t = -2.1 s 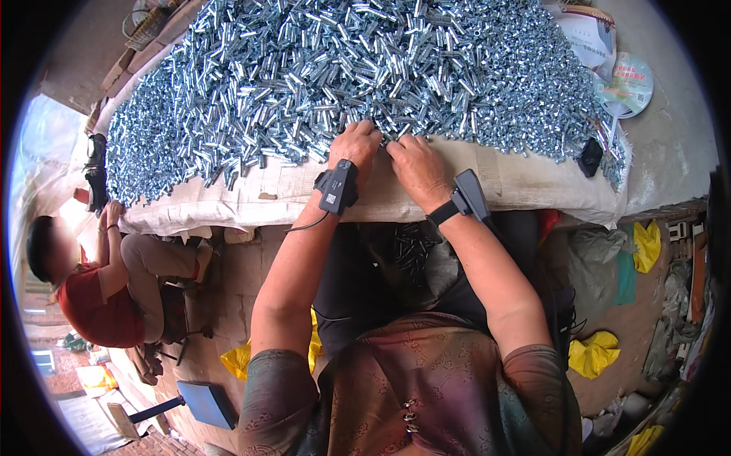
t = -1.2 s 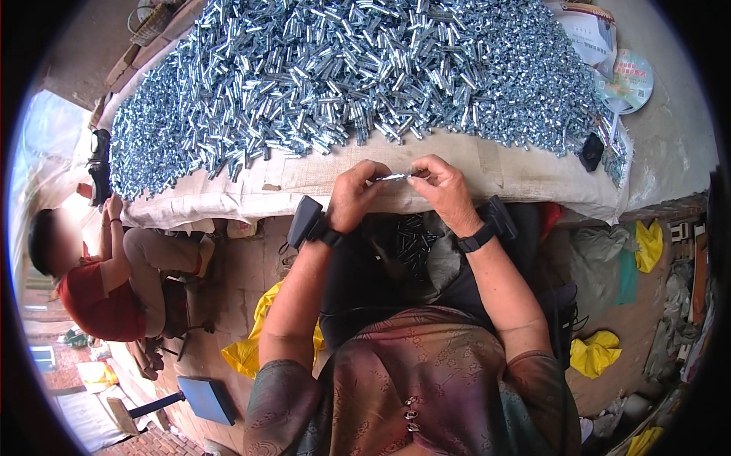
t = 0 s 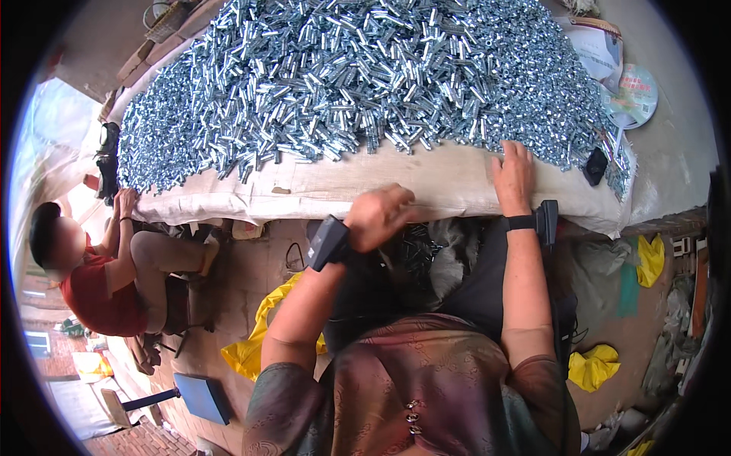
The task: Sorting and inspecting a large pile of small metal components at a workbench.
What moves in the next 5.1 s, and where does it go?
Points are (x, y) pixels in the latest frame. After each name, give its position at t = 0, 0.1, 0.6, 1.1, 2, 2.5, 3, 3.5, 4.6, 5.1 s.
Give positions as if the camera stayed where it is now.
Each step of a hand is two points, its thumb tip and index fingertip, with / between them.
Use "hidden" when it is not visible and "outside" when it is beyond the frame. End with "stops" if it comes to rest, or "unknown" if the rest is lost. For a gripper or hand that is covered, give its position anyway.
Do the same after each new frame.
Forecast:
metal sleeve: hidden hidden hidden hidden (392, 177) (396, 192) (396, 192) hidden hidden hidden
small metal cone nut: hidden hidden (452, 161) (446, 163) (439, 173) (415, 189) (411, 192) hidden hidden hidden
small metal cone nut: hidden hidden hidden hidden (443, 157) (443, 157) (443, 157) hidden (411, 186) (413, 188)
left hand: (406, 207)/(406, 195) (363, 163)/(362, 144) (378, 153)/(372, 122) (380, 163)/(370, 120) (386, 183)/(388, 175) (394, 200)/(392, 190) (394, 198)/(393, 189) (412, 205)/(418, 195) (391, 196)/(391, 187) (389, 195)/(392, 189)
right hand: (495, 158)/(501, 143) (492, 155)/(494, 142) (454, 166)/(454, 156) (450, 168)/(448, 159) (437, 178)/(440, 171) (416, 196)/(416, 182) (413, 198)/(416, 186) (443, 166)/(438, 154) (415, 192)/(414, 179) (415, 193)/(414, 182)

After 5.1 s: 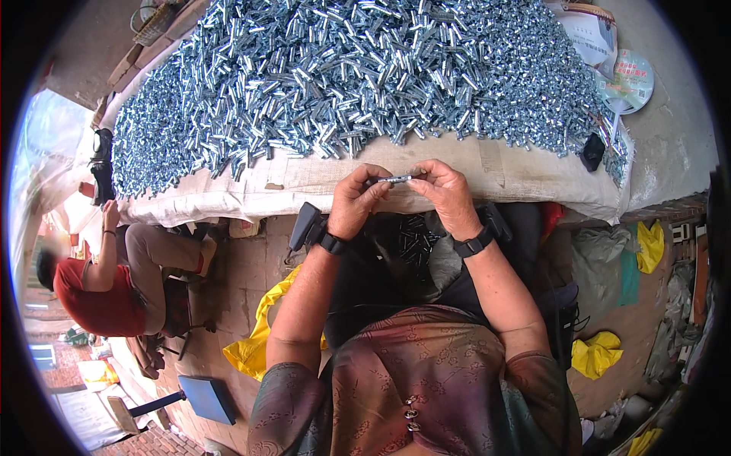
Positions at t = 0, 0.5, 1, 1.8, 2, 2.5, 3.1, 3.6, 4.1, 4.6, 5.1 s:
metal sleeve: hidden hidden hidden hidden hidden hidden hidden (369, 160) (387, 177) (391, 174) (395, 176)
small metal cone nut: hidden hidden hidden hidden hidden hidden hidden (426, 156) (403, 178) (406, 174) (410, 175)
left hand: (385, 185)/(388, 179) (406, 190)/(412, 186) (349, 150)/(350, 141) (375, 181)/(378, 172) (382, 184)/(384, 175) (396, 185)/(397, 174) (354, 154)/(354, 149) (380, 165)/(379, 149) (382, 176)/(383, 171) unknown
right hand: (411, 183)/(410, 172) (443, 170)/(442, 160) (458, 143)/(459, 137) (411, 180)/(411, 170) (409, 182)/(409, 171) (410, 190)/(410, 181) (438, 142)/(434, 130) (427, 163)/(426, 154) (408, 183)/(406, 176) (409, 180)/(407, 169) (411, 179)/(410, 172)

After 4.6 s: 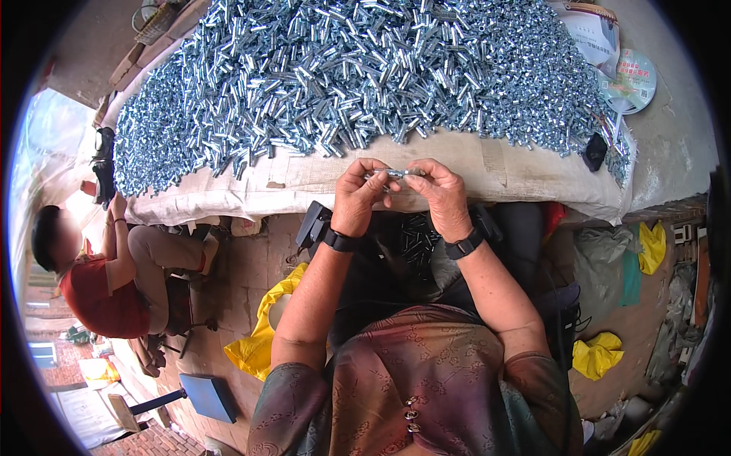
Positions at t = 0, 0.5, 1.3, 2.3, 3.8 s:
metal sleeve: hidden hidden hidden (423, 150) (392, 174)
right hand: (410, 179)/(409, 168) (413, 178)/(412, 171) (433, 147)/(431, 137) (432, 158)/(432, 148) (466, 141)/(463, 132)

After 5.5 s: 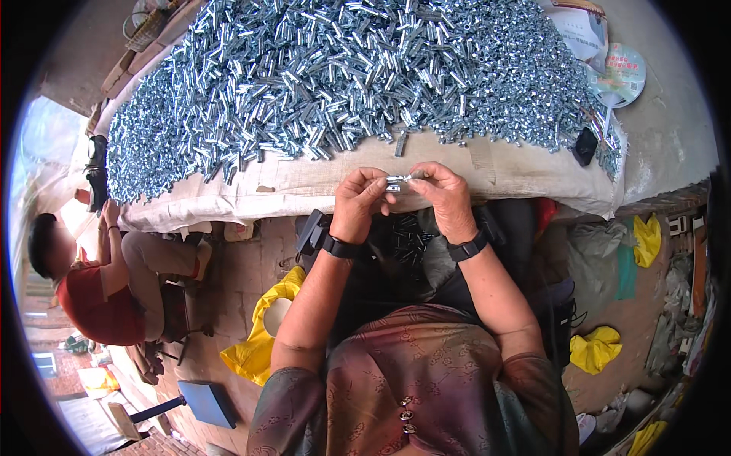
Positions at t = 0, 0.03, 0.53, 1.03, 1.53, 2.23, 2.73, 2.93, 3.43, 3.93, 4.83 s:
metal sleeve: (394, 179) (394, 179) (397, 185) (400, 190) (397, 192) (399, 198) (399, 197) hidden hidden hidden hidden
small metal cone nut: hidden hidden hidden hidden hidden hidden hidden hidden (442, 154) (408, 183) hidden
left hand: (382, 180)/(384, 177) (383, 181)/(384, 177) (387, 189)/(387, 184) (392, 195)/(391, 187) (389, 196)/(388, 189) (389, 204)/(390, 196) (389, 201)/(389, 192) (400, 219)/(402, 202) (384, 180)/(387, 175) (386, 184)/(387, 178) (411, 190)/(412, 184)
right hand: (414, 182)/(412, 173) (413, 183)/(412, 174) (413, 189)/(412, 179) (418, 191)/(413, 187) (415, 194)/(408, 191) (418, 192)/(408, 194) (417, 193)/(410, 196) (448, 181)/(450, 174) (447, 159)/(445, 151) (411, 188)/(409, 178) (445, 155)/(443, 147)

